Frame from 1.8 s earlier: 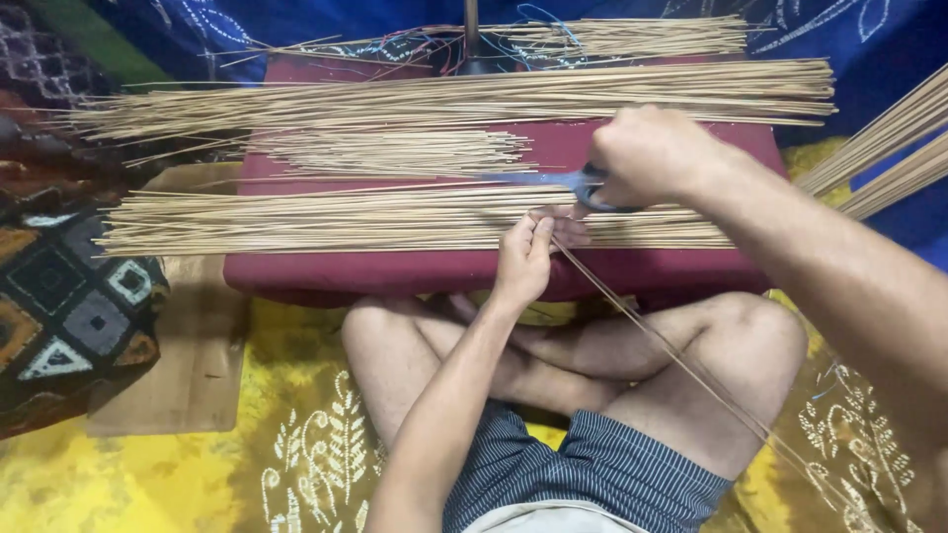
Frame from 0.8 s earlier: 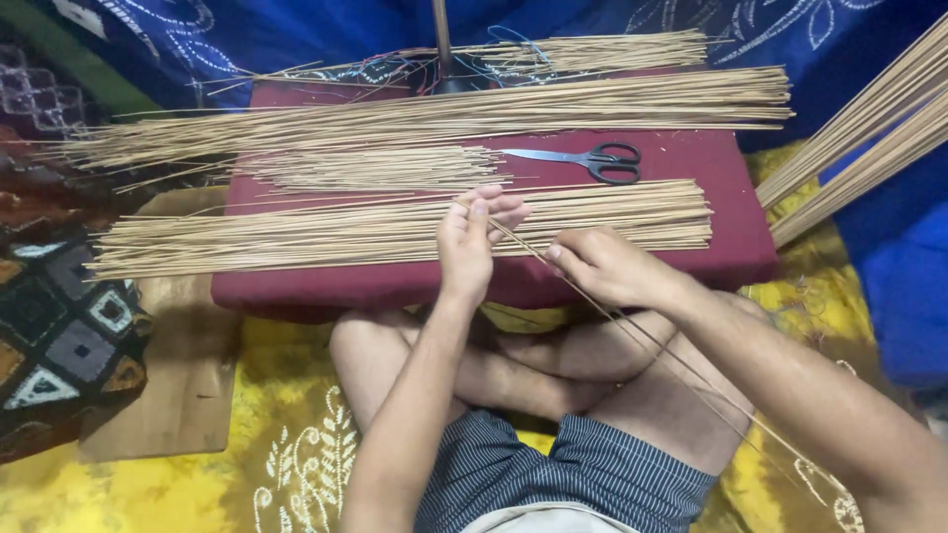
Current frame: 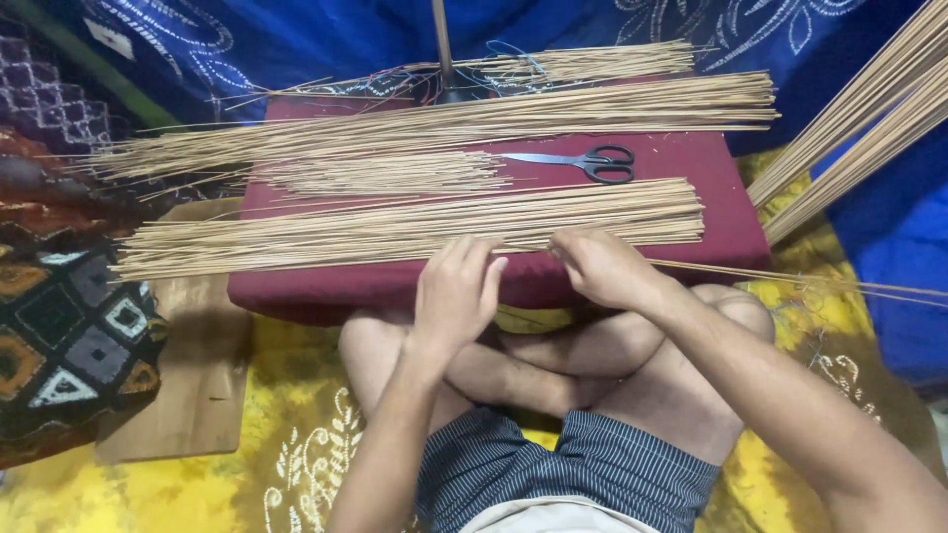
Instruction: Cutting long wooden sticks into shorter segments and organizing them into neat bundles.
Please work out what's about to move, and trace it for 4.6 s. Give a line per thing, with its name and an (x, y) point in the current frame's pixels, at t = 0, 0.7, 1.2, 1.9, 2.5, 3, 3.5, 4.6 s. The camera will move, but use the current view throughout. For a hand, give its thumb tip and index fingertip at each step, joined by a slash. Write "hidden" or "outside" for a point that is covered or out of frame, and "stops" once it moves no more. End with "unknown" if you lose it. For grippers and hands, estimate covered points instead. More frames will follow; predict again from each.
pair of thin wooden sticks: (711, 269) (595, 231) (524, 241) (430, 248) hidden hidden hidden hidden
left hand: (505, 262)/(503, 242) (424, 252)/(429, 249) (491, 253)/(505, 245) (538, 243)/(542, 234) (573, 208)/(581, 209) (597, 208)/(595, 200) (549, 231)/(541, 197) (530, 245)/(531, 211)
right hand: (568, 254)/(553, 257) (616, 240)/(615, 242) (572, 249)/(572, 245) (609, 235)/(606, 231) (700, 209)/(696, 185) (703, 209)/(703, 193) (677, 234)/(712, 181) (693, 186)/(710, 158)

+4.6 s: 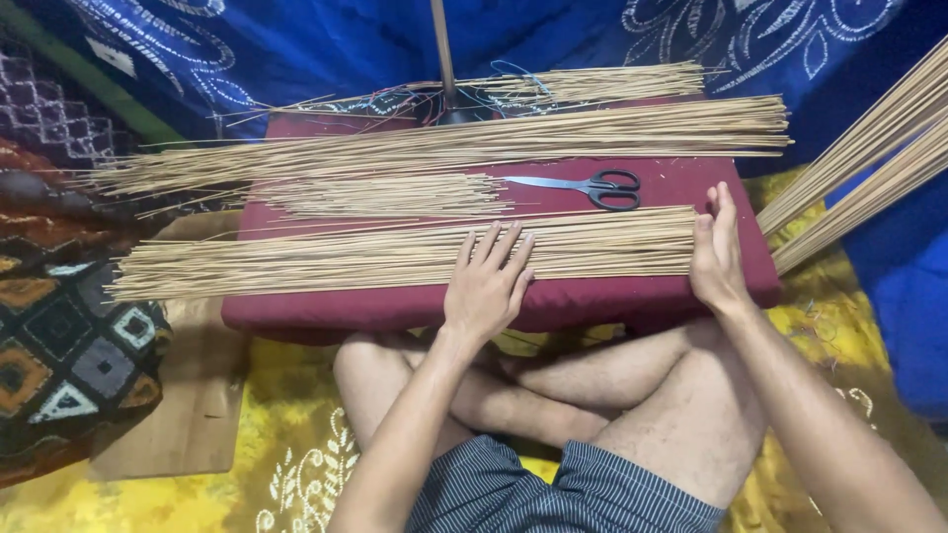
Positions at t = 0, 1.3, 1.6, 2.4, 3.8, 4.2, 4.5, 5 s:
left hand: (533, 270)/(535, 235) (479, 250)/(462, 229) (483, 250)/(463, 232) (558, 281)/(539, 226) (585, 277)/(573, 224) stops
right hand: (703, 214)/(722, 184) (637, 272)/(652, 213) (634, 281)/(652, 214) (635, 283)/(651, 221) (654, 282)/(701, 213) (656, 275)/(705, 212) (663, 280)/(712, 217) (665, 295)/(715, 219)

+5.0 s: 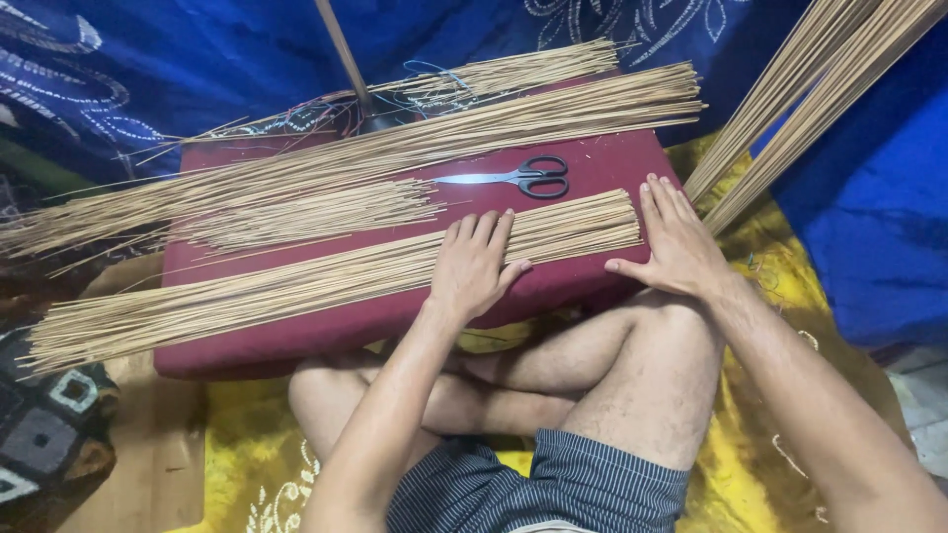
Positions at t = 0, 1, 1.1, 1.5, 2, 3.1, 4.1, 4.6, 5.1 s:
long thin wooden stick: hidden hidden hidden hidden hidden (395, 156) (382, 144) (449, 224) (414, 268)
left hand: (529, 263)/(508, 213) (530, 264)/(509, 212) (531, 264)/(510, 212) (530, 264)/(509, 212) (533, 262)/(506, 207) (355, 182)/(356, 177) (362, 171)/(349, 132) (454, 242)/(448, 228) (380, 279)/(381, 272)
right hand: (610, 270)/(646, 189) (644, 250)/(656, 185) (637, 250)/(655, 187) (640, 245)/(655, 187) (637, 243)/(654, 186) (451, 167)/(451, 159) (458, 141)/(460, 140) (473, 235)/(474, 232) (568, 239)/(567, 234)

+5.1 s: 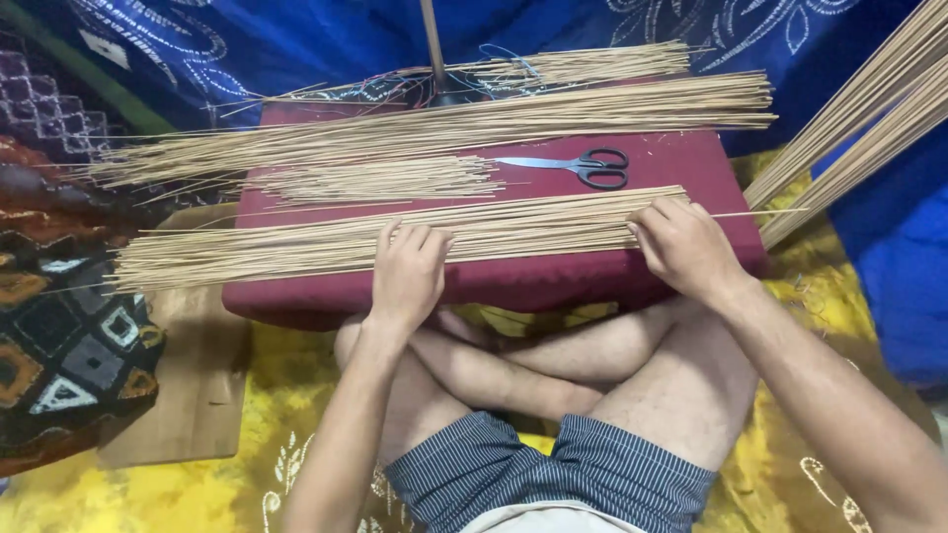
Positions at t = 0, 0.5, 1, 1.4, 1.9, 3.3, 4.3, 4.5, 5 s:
long thin wooden stick: (481, 237) (405, 245) (382, 248) (382, 232) (378, 225) (352, 298) stops
left hand: (448, 243)/(449, 237) (500, 241)/(500, 236) (522, 252)/(518, 246) (506, 232)/(505, 224) (506, 232)/(501, 229) (526, 258)/(522, 266) stops
right hand: (637, 227)/(636, 222) (610, 237)/(609, 231) (594, 254)/(587, 243) (674, 223)/(669, 213) (679, 223)/(676, 219) (651, 231)/(661, 204) (656, 231)/(664, 211) stops

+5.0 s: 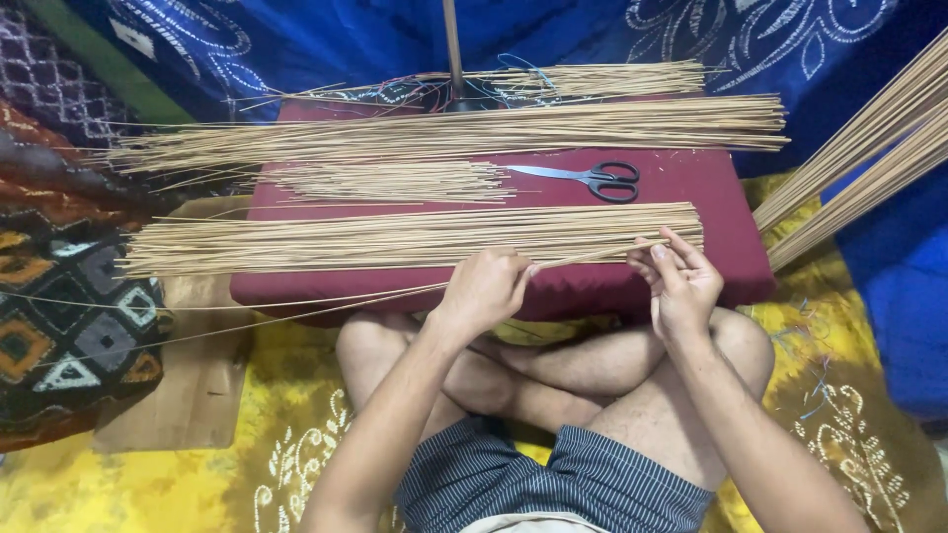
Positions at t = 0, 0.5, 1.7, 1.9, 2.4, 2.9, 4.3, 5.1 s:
long thin wooden stick: (355, 302) (356, 299) (355, 277) (364, 281) (416, 273) (484, 269) (590, 278) (623, 307)
thin wooden measuring stick: (378, 293) (378, 289) (414, 275) (423, 280) (483, 276) (558, 274) (695, 295) (728, 337)
left hand: (526, 269)/(526, 279) (528, 268)/(525, 280) (550, 278)/(546, 282) (550, 286)/(546, 285) (512, 281)/(515, 287) (510, 281)/(520, 269) (510, 277)/(521, 271) (519, 290)/(526, 285)
right hand: (659, 251)/(668, 229) (662, 248)/(671, 226) (586, 282)/(585, 283) (592, 288)/(590, 288) (602, 292)/(599, 279) (616, 292)/(611, 289) (578, 283)/(577, 285) (569, 300)/(561, 299)

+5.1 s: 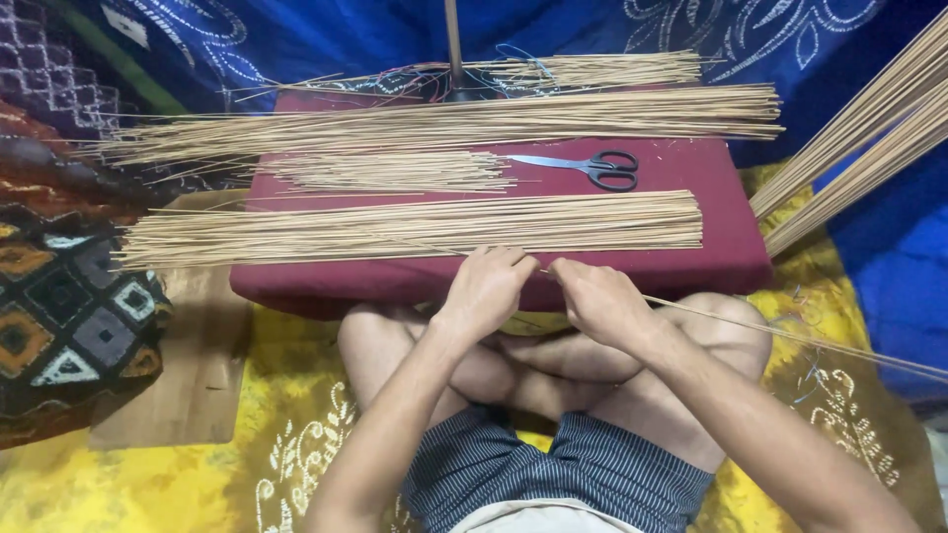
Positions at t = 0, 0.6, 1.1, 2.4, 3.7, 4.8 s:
black-handled scissors: (584, 166) (584, 166) (584, 166) (584, 166) (541, 206) (525, 205)
long thin wooden stick: (622, 293) (622, 293) (615, 295) (560, 263) (568, 278) (579, 291)
thin wooden measuring stick: (726, 320) (726, 336) (710, 342) (638, 315) (667, 345) (670, 357)
left hand: (520, 277)/(526, 272) (491, 259)/(499, 262) (487, 251)/(485, 249) (490, 211)/(505, 202) (494, 217)/(509, 210) (496, 220)/(515, 212)
right hand: (568, 286)/(561, 286) (584, 288)/(576, 285) (580, 286)/(567, 283) (610, 186)/(611, 184) (550, 237)/(592, 212) (559, 212)/(572, 193)

